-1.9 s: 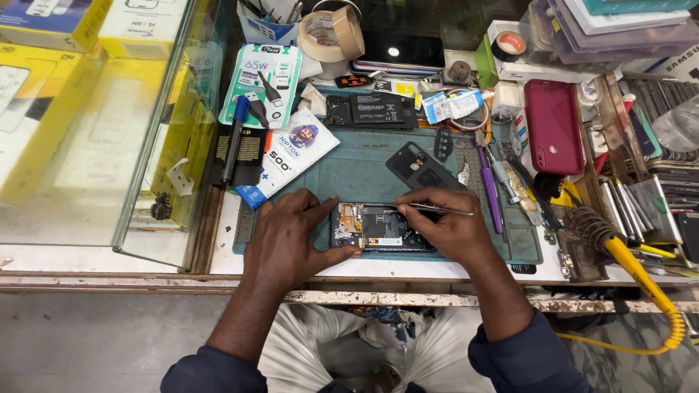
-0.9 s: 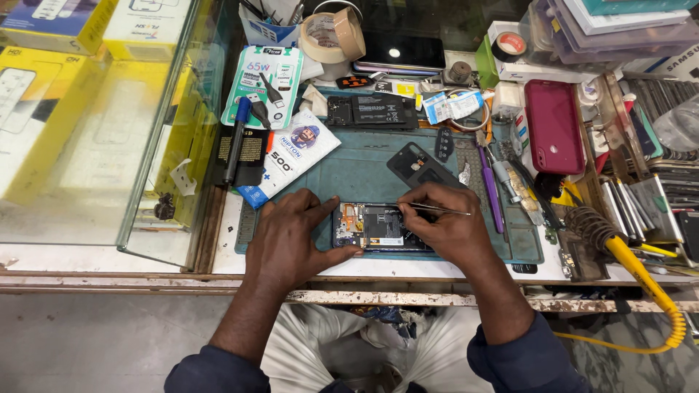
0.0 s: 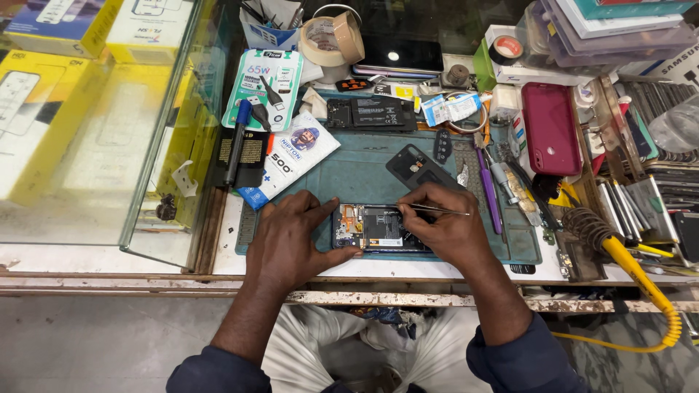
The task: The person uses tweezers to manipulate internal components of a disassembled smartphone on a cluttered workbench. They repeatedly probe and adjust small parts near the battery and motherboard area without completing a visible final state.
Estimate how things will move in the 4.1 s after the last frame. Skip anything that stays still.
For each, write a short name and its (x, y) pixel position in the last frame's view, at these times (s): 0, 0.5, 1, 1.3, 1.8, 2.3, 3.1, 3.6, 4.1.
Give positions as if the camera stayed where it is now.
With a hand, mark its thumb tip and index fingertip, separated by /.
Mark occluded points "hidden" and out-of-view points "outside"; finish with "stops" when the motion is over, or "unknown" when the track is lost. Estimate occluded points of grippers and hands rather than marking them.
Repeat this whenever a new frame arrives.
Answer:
metal tweezers: (434, 210) (442, 207) (382, 231) (417, 216) (421, 207) (419, 208) (450, 203) (408, 204) (402, 205)
left hand: (358, 256)/(334, 202) (359, 258)/(334, 202) (331, 228)/(326, 220) (322, 221)/(321, 220) (351, 252)/(328, 203) stops
right hand: (403, 210)/(406, 204) (405, 205)/(406, 199) (356, 236)/(355, 221) (383, 216)/(383, 205) (391, 207)/(393, 200) (390, 208)/(394, 201) (420, 209)/(424, 200) (379, 208)/(381, 198) (373, 207)/(377, 199)

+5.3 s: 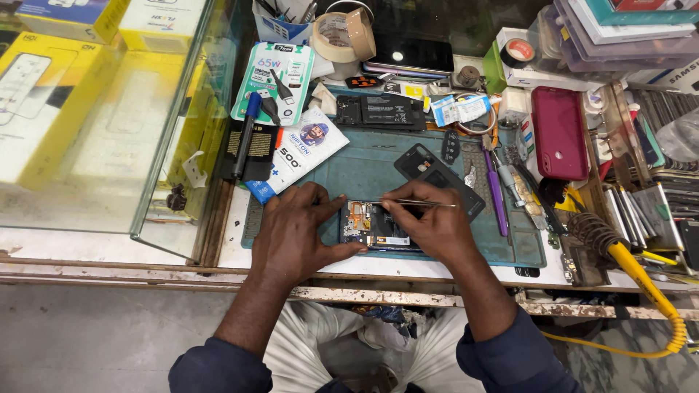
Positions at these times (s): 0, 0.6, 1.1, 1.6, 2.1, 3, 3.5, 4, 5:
metal tweezers: (417, 202) (413, 201) (420, 202) (414, 200) (390, 198) (385, 201) (385, 200) (386, 230) (391, 238)
left hand: (360, 253)/(343, 200) (361, 251)/(343, 200) (359, 251)/(342, 200) (360, 251)/(343, 200) (359, 257)/(341, 199) (357, 254)/(336, 206) (357, 256)/(337, 208) (352, 254)/(334, 205) (346, 251)/(336, 204)
right hand: (387, 203)/(389, 197) (384, 205)/(388, 201) (389, 204)/(393, 199) (384, 203)/(387, 199) (359, 203)/(363, 198) (352, 209)/(362, 204) (355, 204)/(362, 201) (355, 234)/(359, 222) (354, 248)/(358, 238)

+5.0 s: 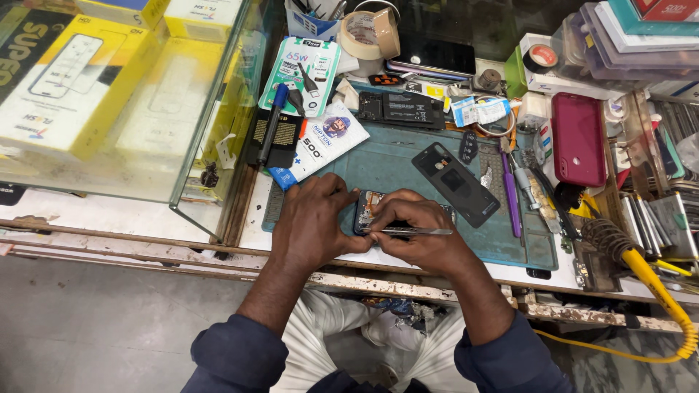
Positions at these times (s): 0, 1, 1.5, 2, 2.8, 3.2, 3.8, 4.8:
metal tweezers: (411, 231) (406, 227) (405, 223) (405, 224) (407, 222) (404, 218) (406, 225) (404, 214)
right hand: (374, 240)/(378, 229) (369, 235)/(375, 225) (367, 227)/(374, 219) (366, 232)/(372, 223) (366, 228)/(374, 221) (366, 222)/(373, 214) (367, 236)/(372, 227) (366, 214)/(375, 208)

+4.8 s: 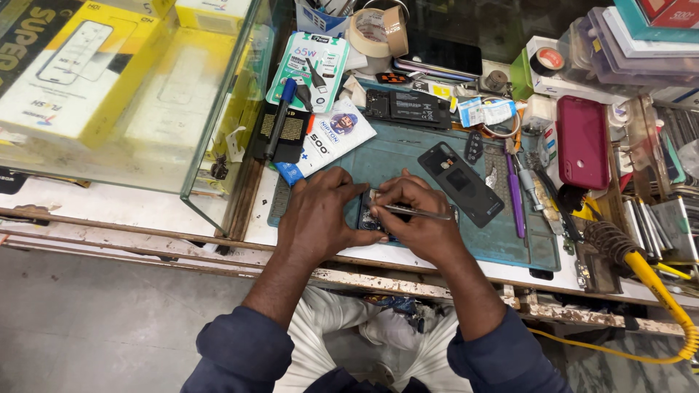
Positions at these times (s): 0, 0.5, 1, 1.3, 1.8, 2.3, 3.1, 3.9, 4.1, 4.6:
metal tweezers: (412, 212) (464, 243) (432, 247) (423, 247) (441, 260) (527, 220) (525, 225) hidden hidden hidden
left hand: (380, 242)/(366, 187) (362, 207)/(369, 185) (363, 213)/(368, 186) (362, 215)/(368, 186) (364, 211)/(369, 184) (384, 243)/(371, 182) (380, 232)/(367, 175) stops
right hand: (374, 212)/(382, 205) (431, 236)/(439, 229) (396, 242)/(400, 235) (389, 243)/(395, 236) (404, 253)/(406, 245) (495, 195)/(500, 185) (487, 222)/(504, 197) outside outside/(506, 392) outside/(532, 331)

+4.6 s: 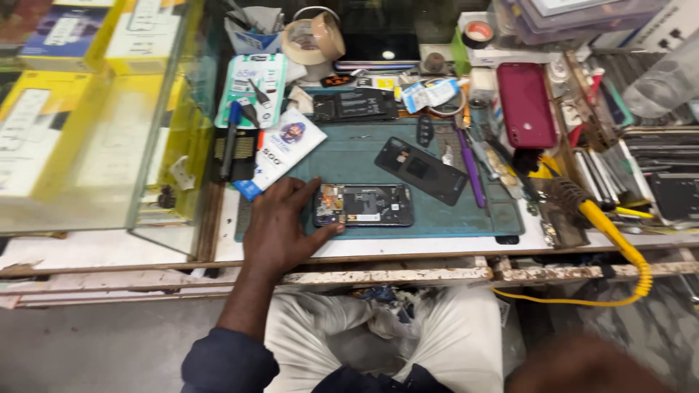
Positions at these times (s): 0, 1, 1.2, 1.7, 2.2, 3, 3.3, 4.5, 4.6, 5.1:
right hand: (577, 353)/(476, 301) (431, 228)/(429, 212) (431, 229)/(432, 211) (432, 227)/(437, 227) (429, 223)/(430, 220) (429, 229)/(428, 221) (429, 225)/(431, 222) (426, 222)/(429, 219) (427, 221)/(429, 218) (430, 221)/(434, 217)

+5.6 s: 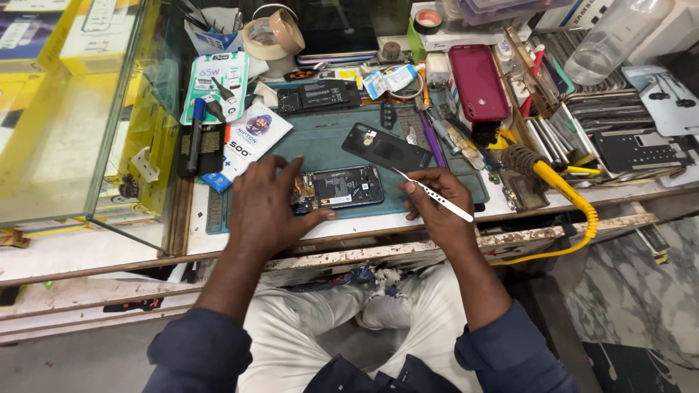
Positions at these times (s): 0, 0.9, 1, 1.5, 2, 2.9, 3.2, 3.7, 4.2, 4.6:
metal tweezers: (434, 195) (432, 208) (431, 209) (432, 210) (430, 210) (426, 209) (426, 209) (425, 210) (424, 209) (434, 206)
left hand: (332, 218)/(298, 159) (356, 210)/(328, 168) stops
right hand: (408, 186)/(410, 178) (404, 196)/(403, 188) (402, 197)/(402, 188) (404, 197)/(403, 187) (401, 197)/(400, 188) (398, 195)/(400, 186) (399, 195)/(400, 185) (398, 194)/(399, 185) (398, 194)/(399, 186) (409, 191)/(407, 188)

